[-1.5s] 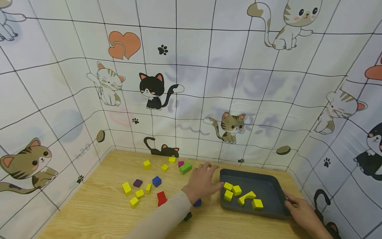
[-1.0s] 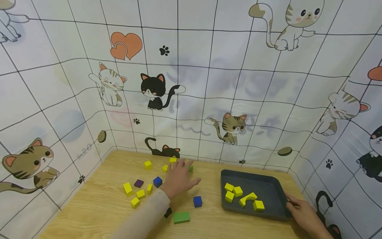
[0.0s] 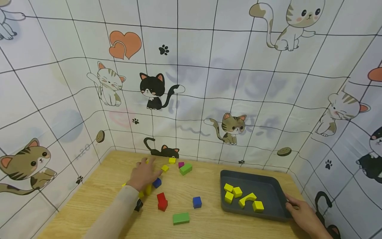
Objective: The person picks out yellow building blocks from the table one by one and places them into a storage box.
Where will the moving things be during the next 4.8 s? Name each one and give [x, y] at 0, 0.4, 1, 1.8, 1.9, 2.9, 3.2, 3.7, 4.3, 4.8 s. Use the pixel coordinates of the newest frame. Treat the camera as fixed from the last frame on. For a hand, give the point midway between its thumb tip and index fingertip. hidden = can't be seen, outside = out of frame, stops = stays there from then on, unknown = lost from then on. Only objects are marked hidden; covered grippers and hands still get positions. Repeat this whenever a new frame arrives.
yellow cube block: [150, 166] [151, 166] [151, 167] [160, 165] [163, 166] [198, 168] [210, 170] [225, 175] [235, 179] [233, 180]
left hand: [161, 165] [154, 166] [154, 168] [162, 166] [165, 166] [201, 168] [214, 170] [227, 176] [237, 179] [234, 178]

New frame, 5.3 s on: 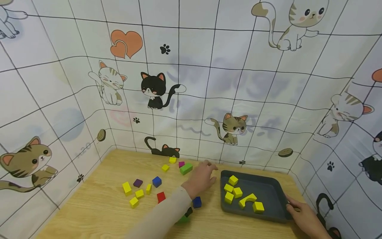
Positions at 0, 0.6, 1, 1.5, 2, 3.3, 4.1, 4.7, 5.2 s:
yellow rectangular block: [127, 188] [127, 188] [127, 188] [127, 188] [126, 187] [135, 180] [160, 178] [186, 177] [207, 178]
left hand: [219, 174] [183, 170] [157, 172] [137, 182] [135, 186] [142, 180] [167, 178] [193, 178] [214, 179]

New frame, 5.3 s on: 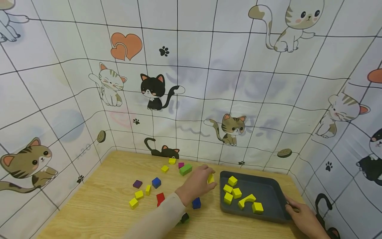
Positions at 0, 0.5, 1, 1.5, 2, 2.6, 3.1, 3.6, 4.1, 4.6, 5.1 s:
yellow rectangular block: [211, 179] [230, 182] [246, 184] [248, 187] [245, 188] stops
small yellow block: [172, 161] [172, 161] [172, 161] [172, 161] [172, 161] [172, 161] [172, 161] [172, 160] [173, 159] [172, 177] [172, 179]
left hand: [218, 179] [236, 183] [252, 184] [254, 187] [246, 185] [214, 174] [184, 167] [178, 167] [176, 170] [173, 178] [175, 180]

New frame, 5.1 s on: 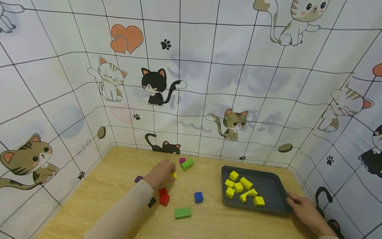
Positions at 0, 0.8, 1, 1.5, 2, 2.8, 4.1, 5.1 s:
small yellow block: [174, 175] [201, 180] [210, 182] [230, 190] [237, 195] [241, 197] [237, 202] [237, 202]
left hand: [176, 176] [205, 182] [215, 184] [234, 191] [241, 195] [246, 198] [230, 195] [188, 186]

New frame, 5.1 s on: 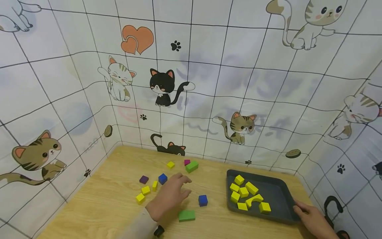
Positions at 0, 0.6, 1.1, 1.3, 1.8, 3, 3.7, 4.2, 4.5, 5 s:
thin yellow block: [155, 185] [155, 185] [155, 184] [155, 185] [155, 186] [161, 181] [171, 183] [182, 185] [191, 187] [205, 188]
left hand: [193, 188] [165, 185] [160, 187] [159, 187] [158, 187] [164, 185] [174, 186] [186, 188] [195, 189] [209, 191]

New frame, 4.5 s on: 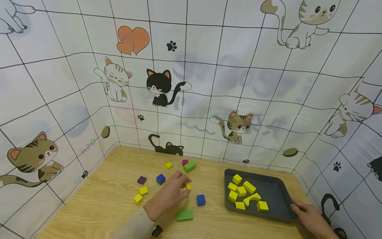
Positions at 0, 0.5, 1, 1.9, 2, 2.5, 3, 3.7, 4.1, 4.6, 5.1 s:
thin yellow block: [188, 187] [202, 188] [218, 192] [242, 199] [245, 200] [252, 202] stops
left hand: [192, 188] [207, 191] [223, 195] [248, 202] [250, 203] [258, 204] [259, 207] [247, 197] [230, 186] [208, 175] [191, 169]

